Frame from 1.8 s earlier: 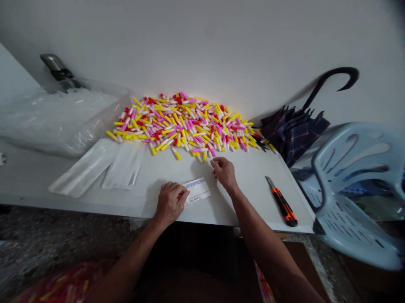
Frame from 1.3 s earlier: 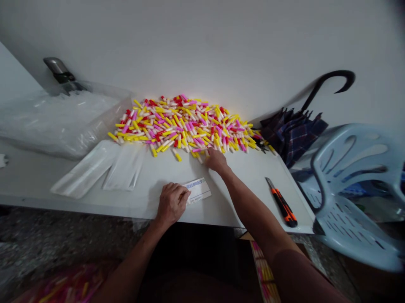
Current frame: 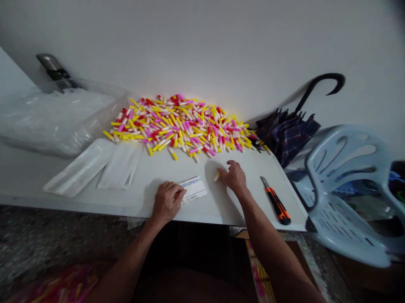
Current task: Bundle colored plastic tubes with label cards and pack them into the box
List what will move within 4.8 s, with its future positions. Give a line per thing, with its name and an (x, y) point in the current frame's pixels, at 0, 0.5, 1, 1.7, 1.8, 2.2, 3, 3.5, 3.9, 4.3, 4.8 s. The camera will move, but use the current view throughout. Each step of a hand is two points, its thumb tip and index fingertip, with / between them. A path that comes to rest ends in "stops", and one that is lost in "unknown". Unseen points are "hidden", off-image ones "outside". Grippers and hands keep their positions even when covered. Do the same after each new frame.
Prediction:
clear plastic bag of colored tubes: (184, 196) (183, 195) (184, 197) (185, 197) (185, 198) (186, 197) (184, 197) (169, 197) (181, 200) (170, 197) (167, 194)
yellow and white plastic tube: (217, 177) (215, 178) (201, 188) (186, 191) (186, 192) (187, 196) (183, 193) (180, 192) hidden hidden hidden
left hand: (185, 189)/(183, 193) (185, 189)/(183, 193) (185, 189)/(184, 193) (185, 190)/(184, 194) (186, 190)/(184, 194) (188, 188)/(185, 193) (186, 188)/(183, 193) (163, 166)/(161, 163) (186, 191)/(184, 195) (185, 188)/(183, 192) (183, 185)/(181, 189)
right hand: (219, 168)/(225, 163) (216, 185)/(217, 179) (207, 191)/(204, 191) (195, 203)/(190, 186) (194, 202)/(190, 185) (193, 202)/(191, 184) (191, 200)/(185, 181) (189, 203)/(185, 182) (190, 202)/(186, 180) (191, 203)/(184, 183) (199, 151)/(196, 149)

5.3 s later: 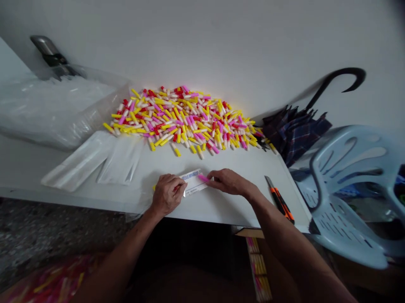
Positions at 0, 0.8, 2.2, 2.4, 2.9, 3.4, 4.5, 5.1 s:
pink and white plastic tube: (207, 181) (194, 185) (186, 184) (184, 183) (187, 184) hidden hidden hidden
yellow and white plastic tube: hidden hidden hidden hidden (201, 154) (201, 154) (201, 154) (195, 180)
left hand: (186, 183)/(185, 187) (186, 183)/(186, 186) (154, 179)/(153, 171) (179, 218)/(181, 199) (188, 186)/(187, 181) (188, 181)/(186, 186) stops
right hand: (207, 182)/(207, 182) (199, 189)/(197, 189) (195, 192)/(192, 180) (195, 193)/(192, 178) (195, 195)/(193, 175) (194, 195)/(191, 173) (204, 159)/(203, 161) (199, 182)/(199, 183)

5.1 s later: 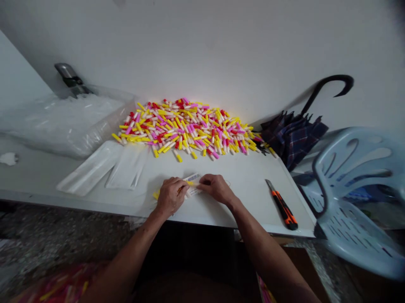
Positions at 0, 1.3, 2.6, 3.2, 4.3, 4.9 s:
clear plastic bag of colored tubes: (171, 195) (171, 197) (164, 203) (158, 206) (168, 215) (190, 232)
white label card: (192, 182) (192, 182) (191, 183) (192, 184) (187, 185) (198, 194)
yellow and white plastic tube: hidden hidden hidden hidden (173, 207) (192, 226)
pink and white plastic tube: hidden hidden hidden hidden (176, 203) (193, 220)
yellow and white plastic tube: (196, 183) (192, 192) (189, 194) hidden (181, 199) (195, 214)
left hand: (188, 185)/(188, 188) (188, 189)/(187, 192) (188, 189)/(187, 193) (188, 189)/(186, 195) (189, 192)/(185, 193) (199, 205)/(197, 208)
right hand: (199, 186)/(199, 186) (197, 193)/(194, 194) (194, 196)/(191, 193) (190, 206)/(188, 185) (191, 200)/(193, 183) (204, 182)/(210, 196)

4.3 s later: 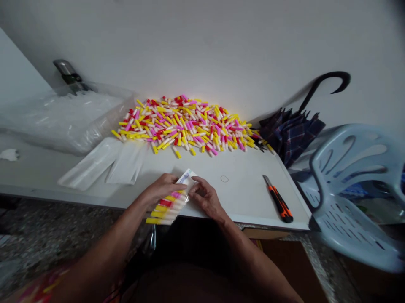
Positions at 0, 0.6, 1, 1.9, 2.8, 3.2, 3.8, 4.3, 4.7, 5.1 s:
clear plastic bag of colored tubes: (167, 208) (189, 224) (186, 218) (242, 222) outside (322, 301) (324, 297) outside (281, 284) (237, 272)
white label card: (186, 180) (197, 189) (234, 167) (235, 170) stops
yellow and white plastic tube: (172, 200) (190, 218) (187, 217) (245, 220) hidden hidden hidden outside hidden hidden
pink and white plastic tube: (175, 197) (192, 213) (189, 210) (247, 215) hidden hidden hidden outside (284, 284) (274, 285)
yellow and white plastic tube: (180, 193) (194, 207) (191, 204) (250, 209) hidden hidden hidden outside (287, 276) (247, 251)
left hand: (188, 186)/(184, 188) (197, 199)/(196, 201) (193, 194)/(193, 197) (232, 212)/(227, 196) (215, 197)/(213, 190) (215, 197)/(212, 191) (216, 199)/(213, 192) (247, 240)/(241, 221) (276, 289)/(273, 244) (255, 263)/(247, 252)
right hand: (190, 193)/(191, 178) (202, 176)/(208, 190) (251, 151)/(252, 159) (278, 201)/(263, 207) outside outside/(332, 301) (349, 294)/(325, 294) outside (341, 274)/(316, 280) (265, 251)/(252, 253)

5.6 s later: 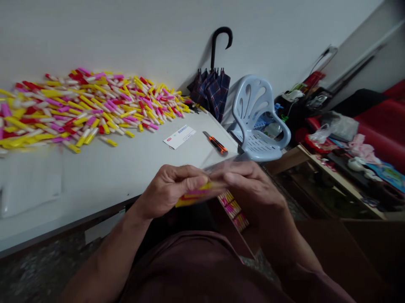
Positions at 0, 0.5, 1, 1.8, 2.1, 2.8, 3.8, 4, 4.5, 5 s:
clear plastic bag of colored tubes: (199, 191) (194, 185) (189, 189) (182, 186) (182, 187) (177, 186) (170, 191) (173, 190) (164, 171) (174, 154)
yellow and white plastic tube: hidden (194, 179) (190, 183) (185, 181) (184, 182) (183, 182) (176, 185) (179, 184) (170, 164) (177, 149)
pink and white plastic tube: (201, 192) (197, 173) (193, 177) (189, 176) (187, 177) (187, 179) (180, 181) (184, 180) (175, 160) (180, 143)
yellow and white plastic tube: (209, 185) (199, 167) (194, 172) (192, 170) (189, 172) (191, 174) (184, 178) (187, 176) (180, 157) (184, 137)
left hand: (202, 176)/(202, 176) (191, 195)/(195, 187) (184, 194)/(187, 190) (182, 188)/(180, 186) (189, 196)/(184, 192) (170, 186)/(170, 189) (151, 190)/(157, 202) (160, 194)/(159, 203) (149, 182)/(149, 194) (153, 175)/(155, 186)

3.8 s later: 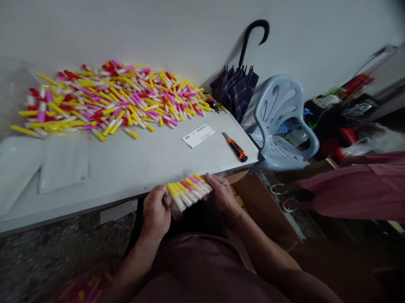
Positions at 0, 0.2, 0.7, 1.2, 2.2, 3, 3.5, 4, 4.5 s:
clear plastic bag of colored tubes: (188, 192) (191, 191) (185, 171) (200, 156) (190, 181) (191, 229) (185, 232) (186, 235) (190, 231)
yellow and white plastic tube: (194, 187) (197, 186) (192, 165) (203, 151) (192, 174) (189, 222) (184, 225) (185, 227) hidden
pink and white plastic tube: (199, 183) (202, 183) (197, 162) (207, 146) (195, 168) (188, 215) (183, 219) (183, 220) (185, 217)
yellow and white plastic tube: (203, 181) (207, 180) (202, 159) (212, 140) (197, 162) (186, 208) (182, 212) (182, 214) (186, 210)
left hand: (170, 188)/(173, 201) (178, 193)/(176, 202) (170, 180)/(168, 192) (174, 174)/(175, 185) (197, 157)/(194, 158) (184, 202)/(184, 203) (179, 204)/(181, 202) (177, 212)/(180, 208) (185, 225)/(178, 214)
right hand: (212, 172)/(204, 175) (216, 167)/(209, 170) (209, 153)/(204, 153) (222, 128)/(217, 131) (205, 144)/(201, 144) (191, 198)/(190, 207) (189, 202)/(185, 211) (192, 209)/(185, 210) (196, 217)/(191, 219)

